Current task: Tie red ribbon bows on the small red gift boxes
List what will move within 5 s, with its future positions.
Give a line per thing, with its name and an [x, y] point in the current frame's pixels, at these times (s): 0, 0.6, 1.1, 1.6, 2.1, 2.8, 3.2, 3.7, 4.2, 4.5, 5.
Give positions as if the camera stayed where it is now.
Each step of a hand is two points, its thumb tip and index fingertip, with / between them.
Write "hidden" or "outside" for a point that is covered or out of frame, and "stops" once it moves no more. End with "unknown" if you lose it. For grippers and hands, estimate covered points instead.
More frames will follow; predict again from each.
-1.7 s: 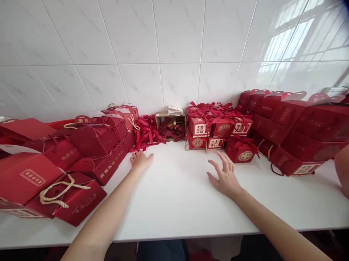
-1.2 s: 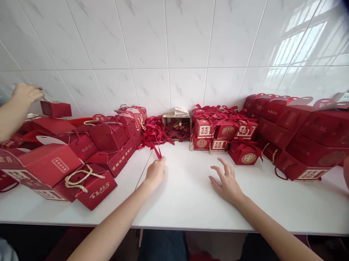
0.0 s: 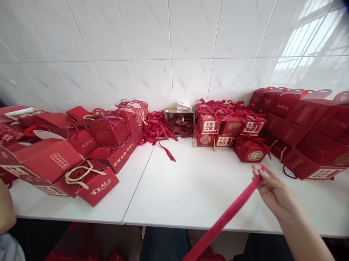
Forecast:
small red gift box with gold rope handles: [95, 182] [97, 181] [144, 186] [199, 193] [211, 191] [209, 195] [211, 197] [208, 199] [202, 205] [203, 199] [206, 197]
red satin ribbon: [225, 218] hidden hidden hidden [247, 220] [258, 215] [236, 220] [230, 227] [221, 220] [225, 238] [232, 205]

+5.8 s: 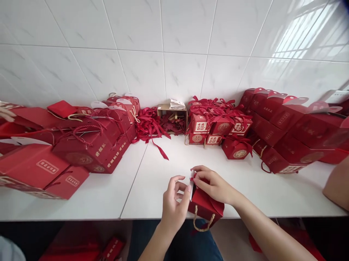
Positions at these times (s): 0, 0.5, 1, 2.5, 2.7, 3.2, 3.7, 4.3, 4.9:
small red gift box with gold rope handles: [206, 201] [211, 209] [210, 206] [203, 201] [196, 200] [197, 197] stops
red satin ribbon: [194, 178] [191, 193] [184, 184] [209, 190] [203, 191] [200, 189] [203, 187] [193, 183] [197, 184]
left hand: [190, 186]/[187, 180] [190, 187]/[190, 197] [149, 192]/[148, 195] [194, 179]/[185, 190] [190, 183]/[178, 194] [169, 188]/[167, 201] [179, 200]/[179, 211] [167, 190]/[158, 176] [158, 180]/[156, 183]
right hand: [194, 179]/[197, 190] [192, 189]/[197, 195] [232, 196]/[228, 190] [218, 187]/[223, 198] [212, 188]/[217, 199] [225, 185]/[224, 192] unknown

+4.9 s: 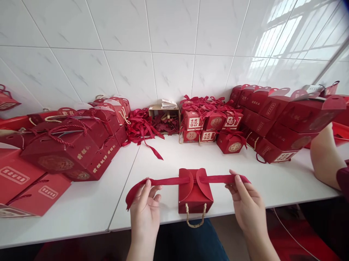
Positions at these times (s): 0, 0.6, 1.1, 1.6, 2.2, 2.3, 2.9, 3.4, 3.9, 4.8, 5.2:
red satin ribbon: [194, 180] [197, 163] [201, 156] [200, 142] [196, 141] [196, 150] [195, 182] [194, 183] [194, 182] [199, 175] [199, 180]
left hand: [151, 179]/[148, 183] [186, 117]/[185, 120] [186, 107]/[185, 113] [204, 131]/[194, 118] [183, 133]/[177, 113] [171, 143]/[164, 121] [176, 180]/[174, 178] [185, 181]/[177, 180] [181, 183]/[174, 180] [194, 175]/[191, 172] [185, 178]/[179, 189]
right hand: [237, 177]/[233, 180] [230, 127]/[225, 127] [233, 111]/[228, 123] [208, 126]/[192, 128] [221, 141]/[209, 134] [238, 145]/[227, 142] [220, 174]/[216, 171] [200, 186]/[198, 168] [214, 181]/[224, 193] [201, 175]/[197, 180] [202, 176]/[198, 183]

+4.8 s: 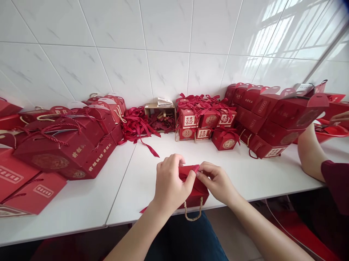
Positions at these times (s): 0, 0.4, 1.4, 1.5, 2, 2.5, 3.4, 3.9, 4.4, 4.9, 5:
small red gift box with gold rope handles: [193, 188] [193, 188] [193, 188] [193, 188] [193, 188] [189, 189] [185, 191] [188, 190] stops
red satin ribbon: [193, 171] [193, 176] [190, 171] [190, 170] [187, 173] [189, 169] [192, 188] stops
left hand: [187, 171]/[184, 168] [179, 174]/[174, 185] [186, 170]/[185, 173] [184, 171]/[184, 175] [182, 175]/[183, 177] [185, 170]/[184, 171] [184, 177]/[182, 179] [182, 174]/[187, 169] [178, 176]/[181, 178] [180, 181]/[180, 182] [183, 180]/[183, 181]
right hand: [194, 171]/[191, 175] [195, 172]/[191, 178] [192, 171]/[196, 182] [193, 169]/[197, 172] [191, 177]/[187, 174] [190, 172]/[185, 180] [198, 190]/[197, 186] [199, 177]/[184, 178] [200, 182]/[186, 191] [198, 185]/[186, 195] [198, 184]/[187, 194]

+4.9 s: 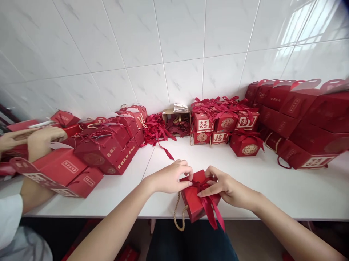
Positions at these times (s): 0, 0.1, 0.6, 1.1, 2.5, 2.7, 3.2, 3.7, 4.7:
small red gift box with gold rope handles: [198, 196] [199, 196] [202, 193] [201, 190] [201, 199] [202, 198] [202, 198] [201, 198] [226, 148]
red satin ribbon: [203, 192] [204, 192] [206, 190] [205, 186] [205, 193] [205, 194] [205, 194] [202, 191] [227, 140]
left hand: [191, 183]/[191, 184] [194, 183]/[194, 184] [198, 187]/[194, 186] [199, 182]/[192, 182] [204, 185]/[201, 189] [203, 187]/[195, 193] [202, 188]/[190, 190] [191, 169]/[191, 189] [180, 180]/[179, 170]
right hand: [209, 190]/[197, 198] [209, 189]/[197, 198] [211, 185]/[201, 195] [214, 181]/[206, 191] [211, 179]/[219, 178] [211, 177]/[221, 179] [214, 179]/[222, 177] [204, 186]/[201, 182] [231, 134]/[231, 135]

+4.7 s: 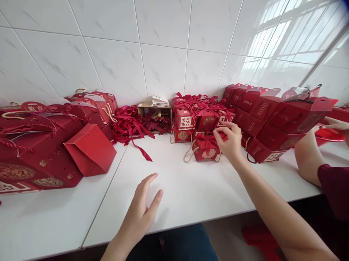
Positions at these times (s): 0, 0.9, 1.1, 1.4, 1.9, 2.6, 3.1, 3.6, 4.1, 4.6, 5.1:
red satin ribbon: [143, 152] [137, 152] [143, 153] [145, 163] [144, 182] [157, 162] [147, 152] stops
thin dark red handle cord: hidden hidden hidden hidden hidden [155, 117] [149, 127] [155, 129] [164, 116] [167, 125] [166, 127]
thin dark red handle cord: hidden hidden hidden hidden hidden hidden [154, 133] [175, 148] stops
left hand: [159, 190]/[157, 177] [149, 164]/[155, 161] [152, 167]/[159, 168] [130, 174]/[133, 171] unknown
right hand: [214, 135]/[213, 136] [167, 165]/[155, 159] [159, 170]/[149, 155] [154, 177]/[152, 178] [173, 149]/[172, 147] [180, 151]/[179, 143] [173, 132]/[170, 127] [158, 119]/[157, 116] [167, 124]/[164, 114] [175, 128]/[165, 124] [170, 126]/[163, 133]

